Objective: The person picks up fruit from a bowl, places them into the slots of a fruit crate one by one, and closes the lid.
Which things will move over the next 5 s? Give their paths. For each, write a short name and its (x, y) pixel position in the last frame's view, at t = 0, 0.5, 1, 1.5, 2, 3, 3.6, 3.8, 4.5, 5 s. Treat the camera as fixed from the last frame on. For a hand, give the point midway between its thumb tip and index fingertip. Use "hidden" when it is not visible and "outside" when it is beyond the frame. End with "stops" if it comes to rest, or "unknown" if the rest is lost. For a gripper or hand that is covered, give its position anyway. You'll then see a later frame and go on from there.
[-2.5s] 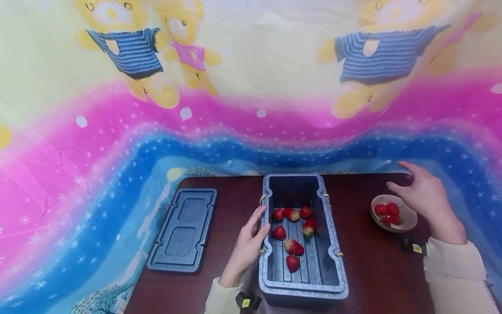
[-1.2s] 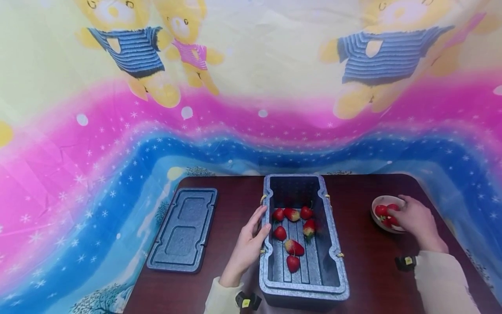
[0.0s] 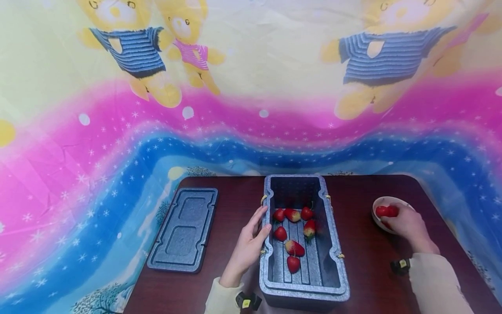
red cherry-like fruit with stem: (392, 211) (390, 212) (389, 211) (387, 211) (387, 210) (390, 207) (390, 205) (389, 203) (392, 194) (390, 190)
right hand: (391, 215) (390, 215) (388, 217) (386, 213) (385, 212) (390, 207) (390, 204) (390, 202) (391, 193) (389, 189)

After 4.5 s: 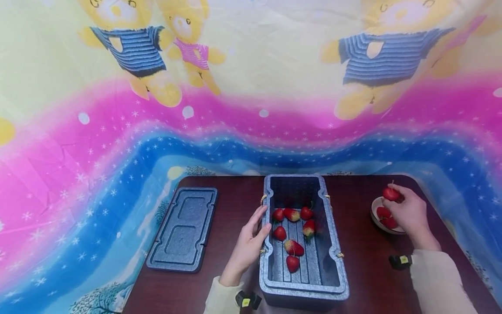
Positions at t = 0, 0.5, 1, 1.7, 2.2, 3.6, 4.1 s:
red cherry-like fruit with stem: (391, 194) (389, 190) (386, 186) (374, 181) (365, 180) (339, 175) (323, 177)
right hand: (390, 193) (388, 189) (386, 185) (375, 182) (365, 182) (338, 178) (323, 181)

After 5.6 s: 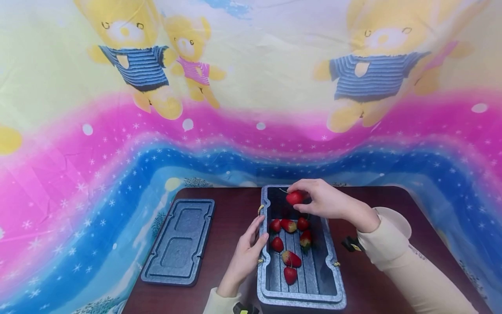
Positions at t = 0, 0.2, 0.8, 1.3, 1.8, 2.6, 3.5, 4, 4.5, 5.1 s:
red cherry-like fruit with stem: (294, 198) (293, 199) (292, 203) (293, 208) (286, 235) stops
right hand: (293, 202) (292, 203) (290, 207) (292, 212) (294, 210) (334, 178) (389, 184) (383, 202) (378, 216) (378, 221)

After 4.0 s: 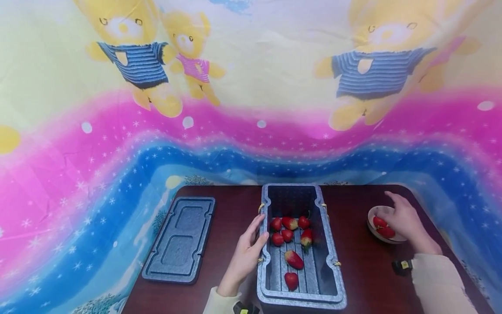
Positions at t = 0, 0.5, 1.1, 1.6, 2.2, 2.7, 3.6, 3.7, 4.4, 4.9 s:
right hand: (385, 201) (380, 216) (380, 220) (381, 224) (380, 225) (381, 226) (380, 222) (380, 221) (381, 216) (381, 215)

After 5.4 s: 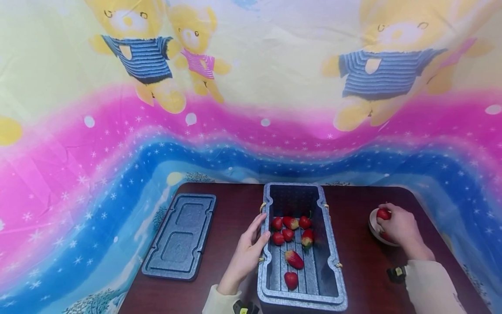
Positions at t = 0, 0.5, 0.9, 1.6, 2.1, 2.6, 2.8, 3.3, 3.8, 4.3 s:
red cherry-like fruit with stem: (384, 214) (384, 211) (383, 207) (381, 204) (379, 202) (376, 198) (374, 197) (368, 192) (363, 188) (358, 186)
right hand: (382, 215) (383, 212) (382, 208) (379, 204) (377, 202) (373, 198) (372, 196) (367, 193) (362, 188) (356, 186)

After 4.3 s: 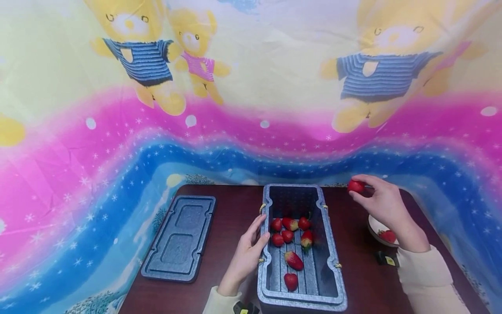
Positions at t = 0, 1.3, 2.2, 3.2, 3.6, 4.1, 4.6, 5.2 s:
red cherry-like fruit with stem: (356, 187) (343, 183) (323, 180) (314, 180) (310, 183) (306, 184) (302, 188) (298, 192)
right hand: (355, 187) (344, 180) (322, 180) (314, 184) (309, 187) (303, 189) (300, 192) (295, 196)

